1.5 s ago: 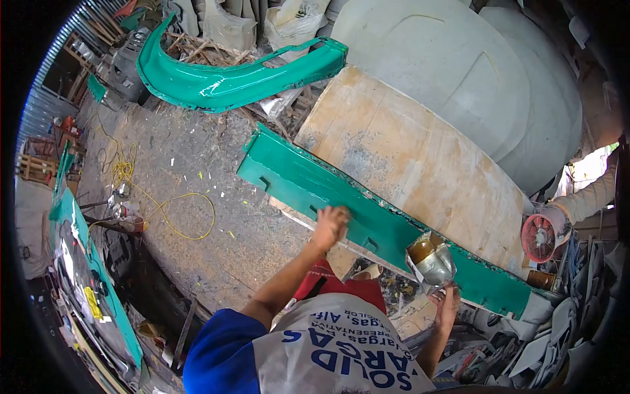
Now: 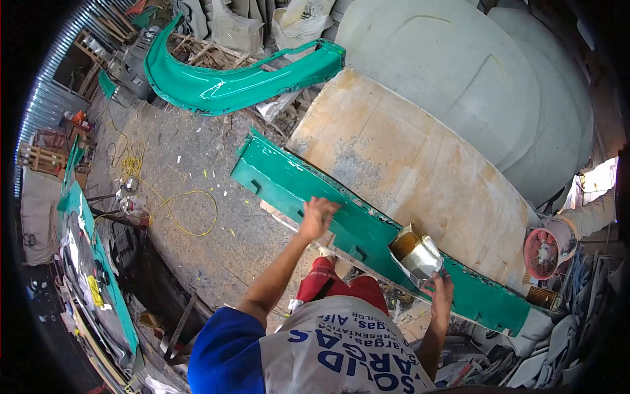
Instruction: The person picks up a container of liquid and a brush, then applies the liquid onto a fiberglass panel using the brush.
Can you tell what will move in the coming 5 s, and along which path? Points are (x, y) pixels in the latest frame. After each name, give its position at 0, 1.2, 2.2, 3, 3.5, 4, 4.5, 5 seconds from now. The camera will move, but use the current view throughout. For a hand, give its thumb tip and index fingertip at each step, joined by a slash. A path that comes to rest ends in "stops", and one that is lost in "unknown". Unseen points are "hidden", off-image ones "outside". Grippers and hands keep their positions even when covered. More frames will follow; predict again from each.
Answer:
small wooden paintbrush: (330, 205) (412, 251) (400, 246) (386, 243) (316, 201) (332, 215) (430, 269) (379, 246)
cut-open metal can: (417, 255) (428, 261) (461, 280) (448, 274) (436, 266) (439, 271) (440, 272) (454, 279)
left hand: (330, 211)/(335, 206) (406, 255)/(408, 252) (397, 250)/(403, 244) (390, 250)/(393, 246) (321, 208)/(323, 204) (330, 215)/(331, 211) (426, 272)/(431, 269) (372, 245)/(371, 242)
right hand: (436, 273)/(438, 267) (438, 271)/(443, 265) (475, 293)/(473, 286) (467, 287)/(463, 284) (455, 281)/(452, 277) (456, 283)/(456, 277) (449, 282)/(455, 273) (463, 289)/(466, 280)

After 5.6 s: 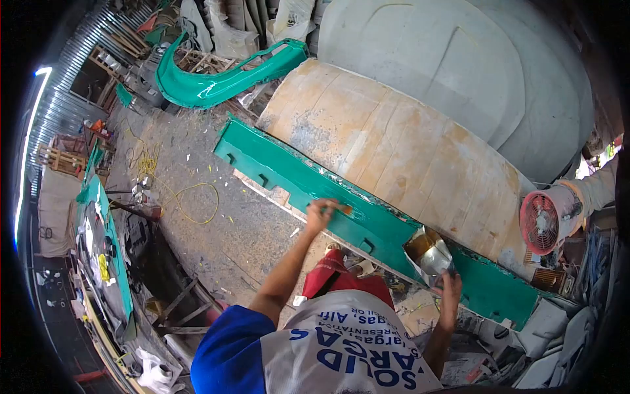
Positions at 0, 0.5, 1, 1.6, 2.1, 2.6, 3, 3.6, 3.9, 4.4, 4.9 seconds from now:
small wooden paintbrush: (340, 207) (325, 204) (291, 186) (311, 183) (383, 228) (353, 200) (336, 188) (380, 218) (313, 182) (342, 203) (354, 223)
cut-open metal can: (429, 255) (428, 277) (427, 282) (459, 282) (478, 282) (463, 277) (450, 270) (455, 275) (455, 276) (448, 267) (438, 262)
left hand: (331, 207)/(337, 205) (328, 217)/(332, 208) (296, 191)/(297, 188) (309, 182)/(312, 180) (384, 234)/(386, 231) (355, 212)/(359, 207) (327, 189)/(328, 189) (384, 234)/(388, 226) (315, 188)/(317, 184) (335, 202)/(338, 203) (352, 230)/(357, 224)
right hand: (444, 272)/(447, 268) (440, 300)/(442, 297) (441, 306)/(440, 305) (473, 304)/(472, 302) (494, 299)/(493, 293) (479, 297)/(479, 295) (467, 291)/(467, 290) (470, 297)/(471, 297) (470, 298)/(472, 295) (464, 286)/(466, 282) (456, 281)/(457, 278)

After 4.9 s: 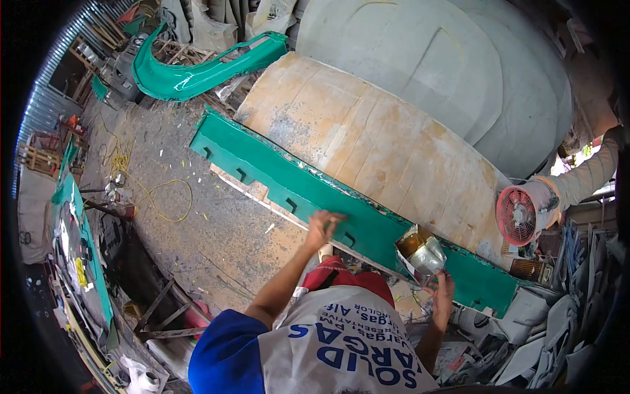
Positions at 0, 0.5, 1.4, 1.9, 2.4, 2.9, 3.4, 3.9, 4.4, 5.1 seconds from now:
small wooden paintbrush: (336, 217) (319, 199) (283, 180) (278, 167) (428, 241) (420, 240) (405, 233) (376, 217) stops
cut-open metal can: (421, 253) (425, 254) (428, 252) (427, 255) (442, 261) (453, 262) (470, 273) (473, 276) (468, 280) (467, 288)
left hand: (334, 224)/(339, 218) (323, 213)/(327, 207) (280, 181)/(284, 179) (281, 174)/(282, 166) (423, 245)/(426, 241) (411, 239)/(410, 236) (406, 245)/(410, 239) (368, 217)/(370, 214) (376, 229)/(380, 223) (380, 223)/(381, 215)
right hand: (440, 271)/(440, 269) (443, 271)/(441, 271) (447, 267)/(446, 268) (444, 271)/(447, 268) (450, 271)/(456, 264) (461, 271)/(465, 264) (482, 283)/(481, 276) (487, 289)/(486, 285) (483, 295)/(479, 293) (480, 305)/(476, 307)

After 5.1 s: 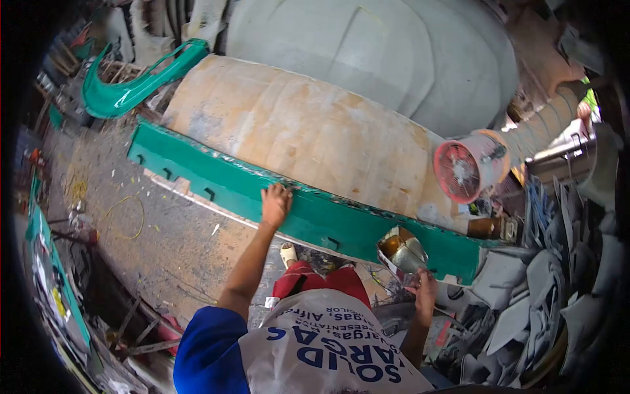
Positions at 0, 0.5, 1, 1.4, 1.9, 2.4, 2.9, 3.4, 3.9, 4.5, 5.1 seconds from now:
small wooden paintbrush: (283, 189) (382, 222) (286, 200) (314, 206) (301, 206) (341, 218) (314, 212) (301, 210) (298, 210) (273, 202) (245, 196)
cut-open metal can: (403, 253) (427, 256) (414, 242) (394, 230) (371, 226) (376, 231) (414, 240) (426, 246) (421, 246) (431, 241) (425, 244)
left hand: (289, 195)/(289, 188) (384, 228)/(388, 222) (291, 204)/(292, 199) (308, 206)/(313, 204) (305, 211)/(306, 206) (332, 214)/(335, 212) (320, 224)/(323, 217) (294, 206)/(296, 207) (302, 219)/(306, 213) (281, 213)/(283, 206) (248, 202)/(251, 194)
right hand: (423, 270)/(420, 273) (444, 270)/(442, 268) (434, 251)/(432, 243) (415, 238)/(415, 232) (386, 234)/(389, 231) (388, 239)/(394, 234) (431, 251)/(430, 245) (445, 256)/(443, 252) (440, 257)/(437, 257) (450, 255)/(448, 256) (446, 259)/(444, 259)

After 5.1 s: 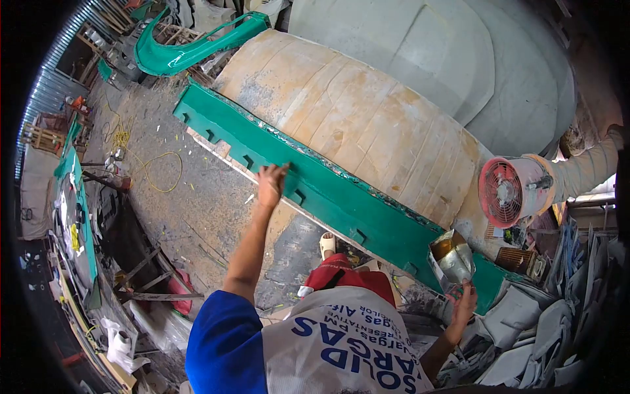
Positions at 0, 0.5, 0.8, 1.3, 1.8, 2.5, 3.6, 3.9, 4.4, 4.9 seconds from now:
small wooden paintbrush: (282, 169) (298, 182) (295, 180) (371, 225) (360, 217) (448, 260) (454, 256) (405, 221) (444, 248) (382, 213)
cut-open metal can: (452, 260) (450, 260) (451, 261) (451, 266) (464, 275) (459, 267) (486, 282) (485, 280) (487, 282) (489, 289)
left hand: (284, 176)/(288, 169) (290, 188)/(292, 187) (296, 193)/(301, 186) (370, 242)/(379, 234) (360, 223)/(364, 215) (441, 260)/(444, 259) (447, 263)/(455, 256) (398, 222)/(397, 222) (444, 259)/(451, 252) (382, 210)/(381, 209)
right hand: (468, 281)/(466, 280) (467, 280)/(465, 279) (468, 282)/(466, 280) (467, 286)/(467, 281) (477, 289)/(478, 278) (467, 277)/(471, 268) (497, 295)/(496, 289) (497, 294)/(496, 289) (498, 296)/(496, 292) (499, 303)/(496, 299)

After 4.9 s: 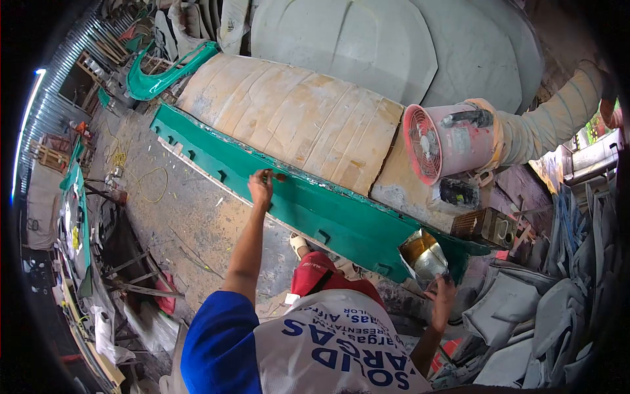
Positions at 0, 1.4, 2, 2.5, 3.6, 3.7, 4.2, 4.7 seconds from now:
small wooden paintbrush: (275, 176) (338, 211) (308, 202) (302, 202) (319, 210) (356, 229) (306, 205) (324, 206)
cut-open metal can: (424, 258) (369, 239) (405, 266) (441, 280) (435, 266) (436, 265) (447, 275) (443, 272)
left hand: (274, 173)/(274, 173) (329, 201)/(332, 201) (312, 208)/(315, 202) (293, 196)/(295, 195) (322, 219)/(326, 209) (359, 240)/(364, 233) (307, 207)/(308, 202) (325, 204)/(327, 203)
right hand: (440, 277)/(441, 274) (374, 250)/(388, 247) (415, 289)/(416, 287) (454, 301)/(454, 299) (453, 288)/(452, 285) (453, 288)/(453, 284) (462, 294)/(461, 289) (461, 291)/(460, 285)

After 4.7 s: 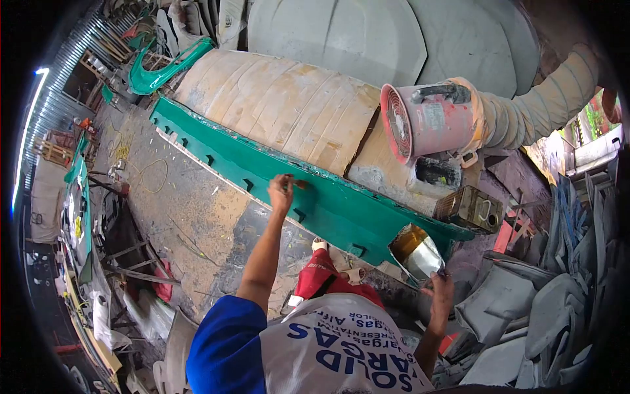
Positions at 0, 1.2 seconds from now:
small wooden paintbrush: (296, 183) (282, 182)
cut-open metal can: (416, 253) (380, 225)
left hand: (297, 181)/(299, 180) (281, 189)/(285, 183)
right hand: (435, 274)/(437, 268) (397, 244)/(404, 241)

